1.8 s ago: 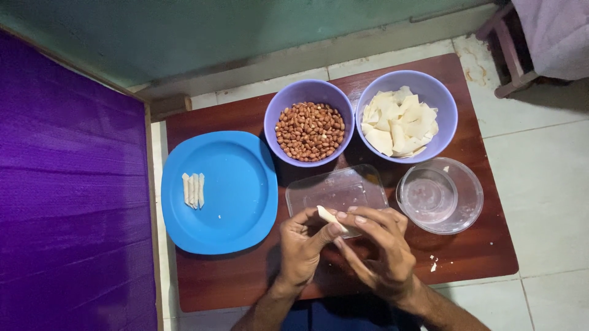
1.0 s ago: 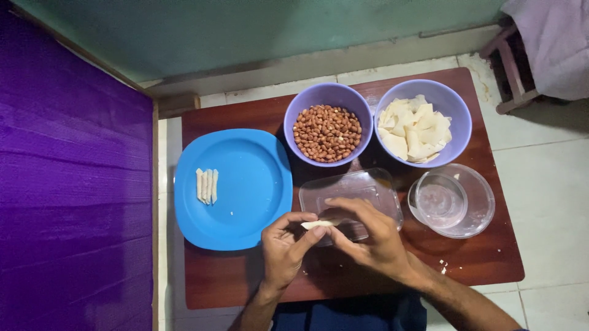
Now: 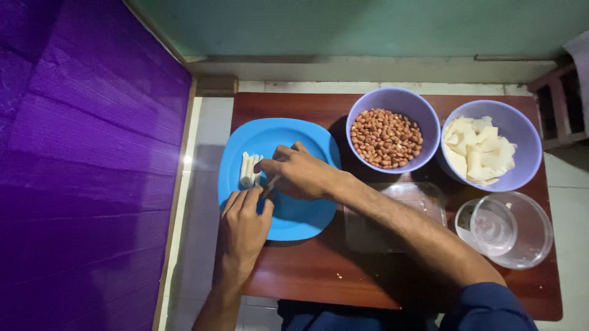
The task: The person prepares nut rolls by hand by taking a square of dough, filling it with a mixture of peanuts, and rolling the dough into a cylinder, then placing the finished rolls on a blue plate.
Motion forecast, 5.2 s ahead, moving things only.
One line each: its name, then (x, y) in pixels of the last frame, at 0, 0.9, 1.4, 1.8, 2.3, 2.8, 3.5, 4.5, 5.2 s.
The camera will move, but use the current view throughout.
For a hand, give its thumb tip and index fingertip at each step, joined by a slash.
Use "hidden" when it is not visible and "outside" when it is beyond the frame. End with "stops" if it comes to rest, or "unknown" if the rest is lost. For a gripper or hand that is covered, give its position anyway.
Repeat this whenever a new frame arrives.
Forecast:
white dough roll: (270, 186) (262, 170) (263, 169) (262, 171) (272, 171) (285, 171) stops
reddish-brown peanuts: (386, 139) (386, 139) (386, 139) (386, 139) (386, 139) (386, 139) (399, 142) (390, 125) (391, 143)
left hand: (263, 197)/(261, 189) (258, 189)/(254, 179) (257, 185)/(254, 178) (257, 187)/(256, 179) (313, 171)/(308, 142) (413, 178)/(427, 156) (385, 165)/(395, 119) (382, 134)/(396, 102) (376, 164)/(391, 122)
right hand: (277, 182)/(264, 174) (268, 166)/(254, 153) (267, 165)/(259, 153) (267, 164)/(260, 151) (298, 164)/(292, 154) (437, 196)/(424, 173) (421, 158)/(415, 135) (401, 127)/(393, 115) (403, 138)/(403, 132)

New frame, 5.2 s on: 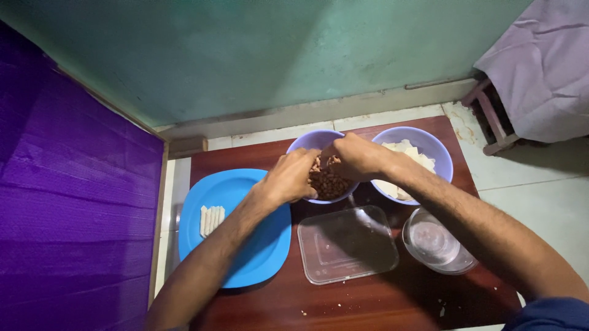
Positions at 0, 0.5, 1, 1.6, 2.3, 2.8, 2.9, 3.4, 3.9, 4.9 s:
reddish-brown peanuts: (326, 175) (322, 176) (323, 170) (323, 163) (323, 171) stops
left hand: (313, 196)/(319, 157) (314, 192)/(315, 150) (317, 177)/(317, 153) (315, 172)/(317, 147) (310, 177)/(319, 149) (310, 170)/(319, 151) (312, 173)/(318, 151) (316, 176)/(319, 151) (318, 170)/(325, 145) (302, 184)/(308, 169)
right hand: (330, 170)/(331, 164) (320, 187)/(314, 157) (323, 168)/(320, 161) (330, 161)/(321, 153) (332, 162)/(328, 165) (336, 161)/(328, 163) (337, 160)/(326, 163) (312, 137)/(312, 159) (314, 133)/(307, 155) (325, 150)/(324, 150)

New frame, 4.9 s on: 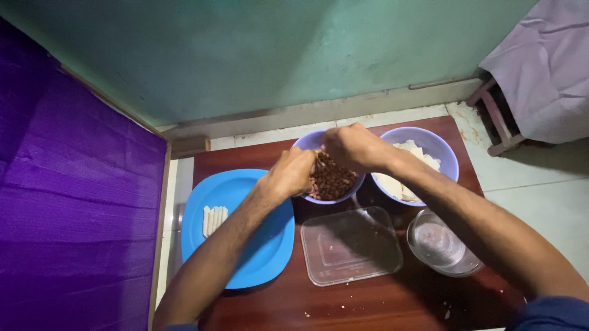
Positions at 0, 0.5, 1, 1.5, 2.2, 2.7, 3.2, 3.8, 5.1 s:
left hand: (306, 184)/(311, 170) (313, 188)/(312, 182) (311, 187)/(311, 183) (304, 180)/(302, 168) (318, 190)/(315, 170) (318, 176)/(316, 167) (317, 172)/(317, 151) (315, 174)/(324, 155) (309, 155)/(319, 148)
right hand: (329, 150)/(328, 150) (298, 153)/(311, 158) (306, 130)/(311, 149) (305, 134)/(310, 154) (310, 149)/(327, 156) (305, 135)/(314, 152) (323, 130)/(327, 148) (323, 143)/(325, 155) (337, 161)/(335, 152)

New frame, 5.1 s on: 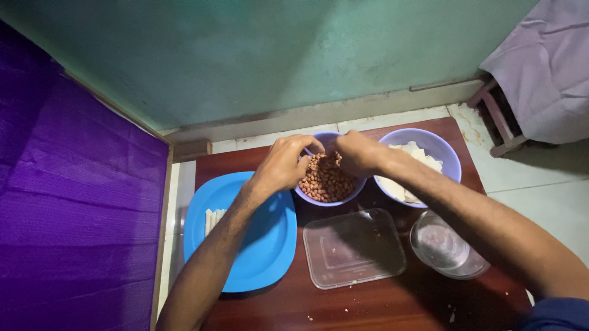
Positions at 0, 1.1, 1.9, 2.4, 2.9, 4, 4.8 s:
reddish-brown peanuts: (325, 173) (334, 165) (339, 176) (332, 177) (330, 173) (334, 176) (346, 174)
left hand: (311, 157)/(320, 150) (323, 196)/(320, 160) (323, 180)/(326, 169) (323, 170)/(326, 161) (322, 169)/(325, 161) (328, 166)/(316, 173) (329, 181)/(331, 162)
right hand: (339, 163)/(336, 154) (328, 153)/(320, 147) (332, 138)/(330, 151) (330, 137)/(327, 153) (336, 163)/(331, 158) (339, 161)/(335, 154) (349, 156)/(347, 155)

